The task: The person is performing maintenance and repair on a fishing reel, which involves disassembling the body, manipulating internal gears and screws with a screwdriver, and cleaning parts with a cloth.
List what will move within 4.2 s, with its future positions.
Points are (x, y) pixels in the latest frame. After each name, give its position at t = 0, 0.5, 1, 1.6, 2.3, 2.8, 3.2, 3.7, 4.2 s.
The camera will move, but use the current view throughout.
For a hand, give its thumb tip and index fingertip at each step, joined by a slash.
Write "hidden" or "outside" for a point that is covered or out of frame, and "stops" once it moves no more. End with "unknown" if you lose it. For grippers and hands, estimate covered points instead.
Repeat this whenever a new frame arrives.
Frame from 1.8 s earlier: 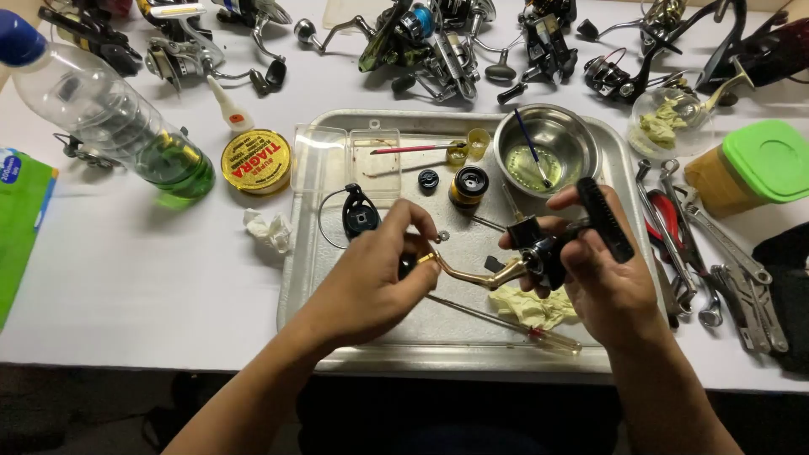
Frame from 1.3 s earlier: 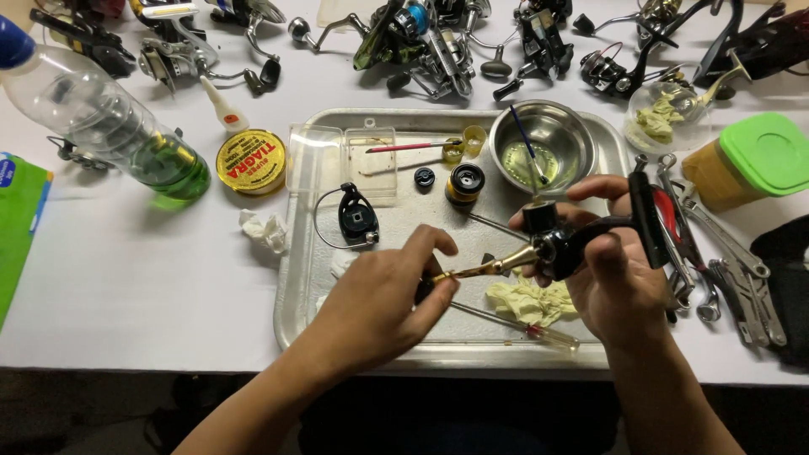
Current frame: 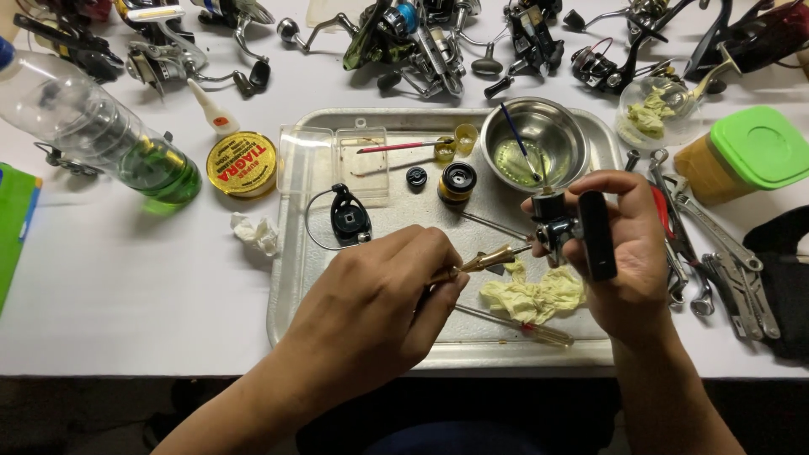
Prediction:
black fishing reel body: (560, 231) (701, 202) (708, 209) (664, 208) (530, 219) (475, 204) (456, 197) (441, 185) (426, 169)
gold crank handle with black knob: (469, 267) (529, 257) (596, 223) (597, 192) (578, 172) (556, 149) stops
left hand: (461, 280)/(443, 279) (502, 253)/(495, 250) (580, 233)/(575, 225) (630, 266)/(596, 196) (497, 210)/(518, 198) (463, 208)/(474, 176) (446, 188)/(453, 178) (437, 167)/(442, 169) (414, 144)/(412, 153)
right hand: (569, 248)/(581, 191) (780, 197)/(746, 164) (794, 205)/(747, 171) (752, 190)/(691, 170) (530, 245)/(565, 180) (464, 244)/(494, 162) (498, 221)/(522, 166) (487, 219)/(506, 215) (488, 220)/(509, 219)

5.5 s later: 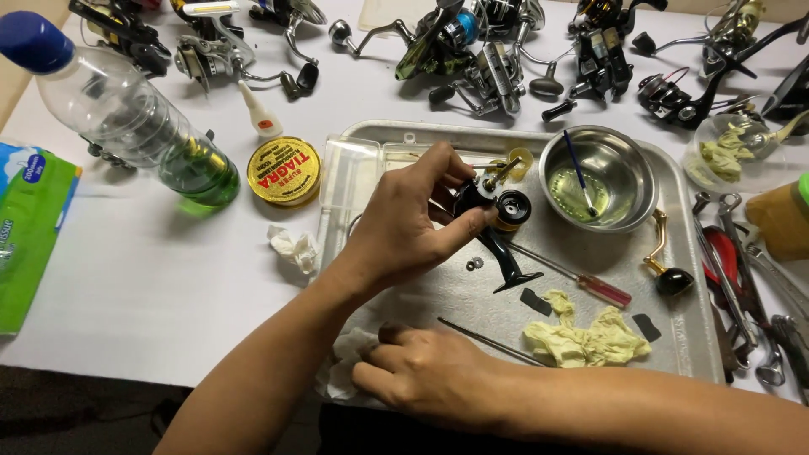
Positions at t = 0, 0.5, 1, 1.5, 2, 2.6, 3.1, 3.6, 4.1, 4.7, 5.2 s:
black fishing reel body: (478, 210) (476, 209) (477, 203) (482, 221) (498, 224) (499, 230) (502, 234) (477, 201) (434, 151) (418, 142) (423, 147)
black reel rotor with wire bail: (385, 229) (385, 229) (385, 229) (385, 229) (385, 229) (385, 229) (385, 229) (385, 229) (385, 229) (378, 252) (373, 265)
left hand: (492, 216)/(465, 189) (494, 218)/(475, 185) (489, 208)/(474, 184) (484, 203)/(482, 191) (477, 200)/(481, 201) (478, 209)/(476, 206) (478, 217)/(507, 212) (455, 182)/(488, 172) (409, 140)/(429, 130) (397, 137)/(407, 118) (408, 143)/(425, 127)
right hand: (370, 375)/(376, 373) (363, 381)/(360, 378) (425, 393)/(430, 385) (545, 239)/(551, 208) (582, 213)/(570, 186) (582, 213)/(566, 183) (585, 217)/(578, 186) (591, 213)/(582, 181) (536, 284)/(534, 266) (386, 286)/(377, 277) (544, 274)/(547, 256)

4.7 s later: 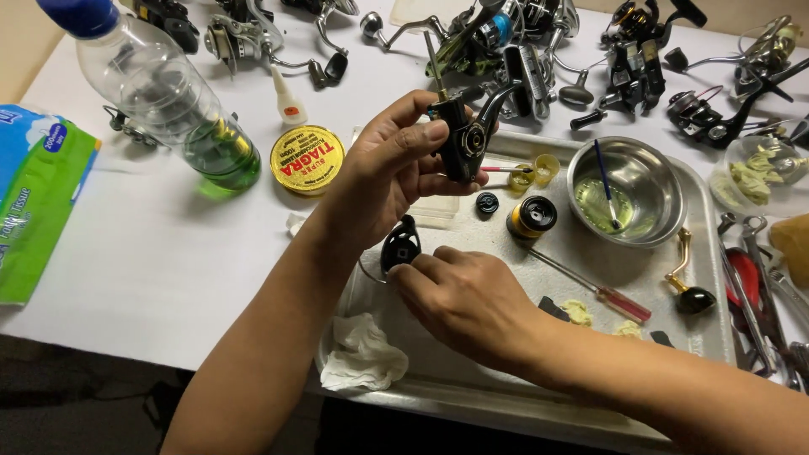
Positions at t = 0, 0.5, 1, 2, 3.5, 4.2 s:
red-handled screwdriver: (594, 289) (594, 289) (606, 289) (650, 151) (576, 199) (576, 199)
left hand: (442, 133)/(451, 115) (452, 140)/(468, 125) (460, 130)/(468, 121) (434, 130)/(456, 115) (460, 150)/(470, 141) (457, 156)/(456, 134)
right hand: (409, 283)/(399, 274) (569, 284)/(574, 266) (617, 309)/(622, 288) (677, 176)/(666, 160) (584, 206)/(585, 207) (580, 205)/(583, 204)

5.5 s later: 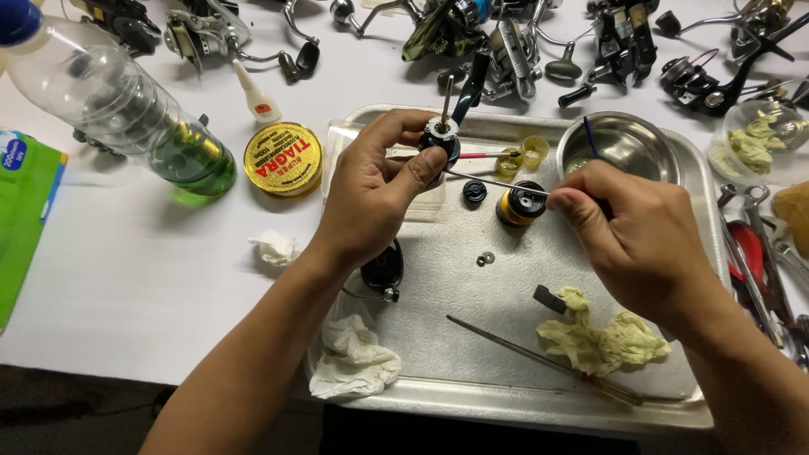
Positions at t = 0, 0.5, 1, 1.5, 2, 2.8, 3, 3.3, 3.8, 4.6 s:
black fishing reel body: (442, 144) (441, 143) (437, 141) (438, 144) (430, 163) (421, 182) (424, 187) (424, 184) (423, 181) (418, 168)
red-handled screwdriver: (547, 195) (543, 200) (541, 203) (541, 201) (537, 207) (528, 231) (523, 235) (523, 236) (530, 219) (523, 204)
left hand: (440, 153)/(442, 125) (439, 151)/(439, 122) (435, 147)/(442, 122) (431, 143)/(436, 133) (426, 142)/(413, 153) (414, 136)/(421, 168) (413, 143)/(421, 174) (410, 143)/(421, 174) (409, 139)/(417, 173) (400, 127)/(398, 160)
right hand: (558, 194)/(556, 205) (553, 200)/(560, 215) (539, 211)/(560, 217) (550, 210)/(561, 211) (547, 218)/(542, 213) (544, 229)/(518, 248) (541, 240)/(524, 266) (538, 254)/(526, 241) (536, 226)/(542, 213) (529, 215)/(534, 203)

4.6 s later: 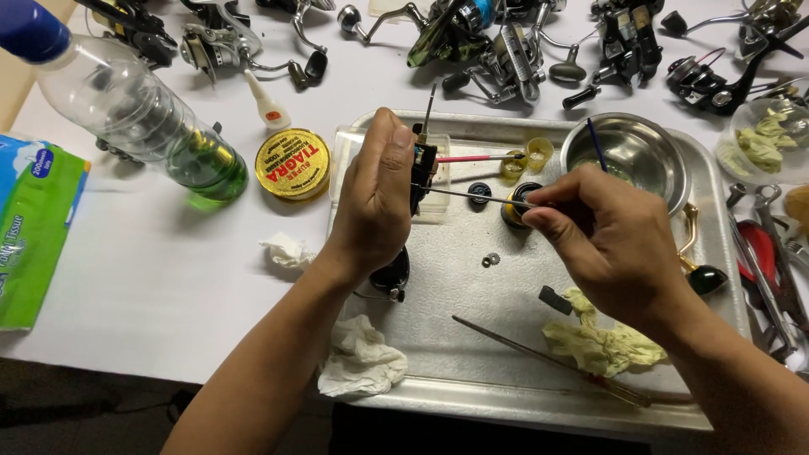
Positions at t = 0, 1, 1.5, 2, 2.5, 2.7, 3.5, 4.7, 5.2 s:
black fishing reel body: (420, 171) (421, 157) (424, 157) (424, 160) (423, 152) stops
red-handled screwdriver: (525, 205) (526, 188) (525, 189) (525, 192) (527, 189) stops
left hand: (401, 131)/(400, 163) (408, 120)/(404, 151) (411, 123)/(409, 150) (411, 124)/(409, 152) (421, 130)/(417, 141) (428, 136)/(424, 133) stops
right hand: (530, 216)/(535, 203) (523, 206)/(534, 183) (530, 197)/(530, 192) (523, 211)/(537, 187) (523, 205)/(528, 188) (530, 199)/(534, 185) (536, 192)/(531, 186) (533, 193)/(532, 192) (528, 199)/(533, 188)

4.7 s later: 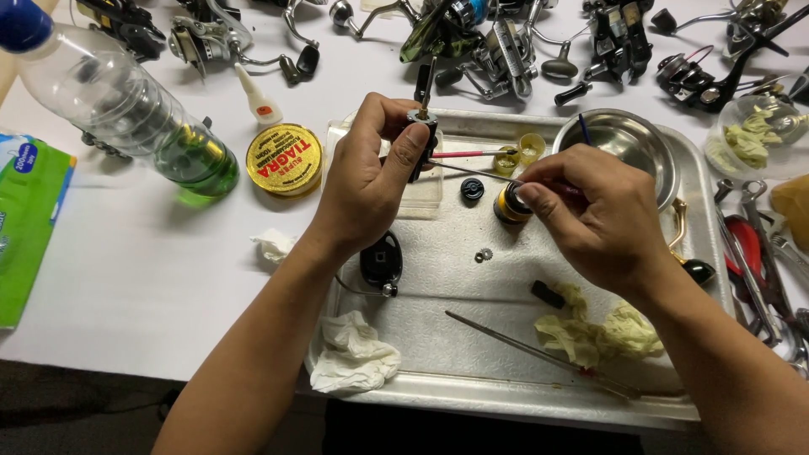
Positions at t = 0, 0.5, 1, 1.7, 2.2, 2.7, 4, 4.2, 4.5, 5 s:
black fishing reel body: (421, 144) (420, 144) (420, 145) (442, 159) (434, 159) (358, 132) (405, 172) (408, 173) stops
red-handled screwdriver: (522, 183) (524, 183) (525, 179) (526, 195) (498, 179) (486, 197) (534, 244) stops
left hand: (420, 130)/(418, 125) (420, 129)/(421, 128) (418, 128)/(420, 127) (454, 164)/(441, 151) (445, 162)/(431, 154) (329, 103)/(341, 118) (388, 129)/(406, 147) (392, 131)/(408, 149) (399, 138)/(408, 152) (402, 143)/(408, 155)
right hand: (524, 187)/(523, 187) (519, 194)/(524, 182) (526, 184)/(523, 175) (483, 206)/(480, 206) (449, 192)/(458, 198) (454, 216)/(454, 204) (538, 256)/(532, 242) stops

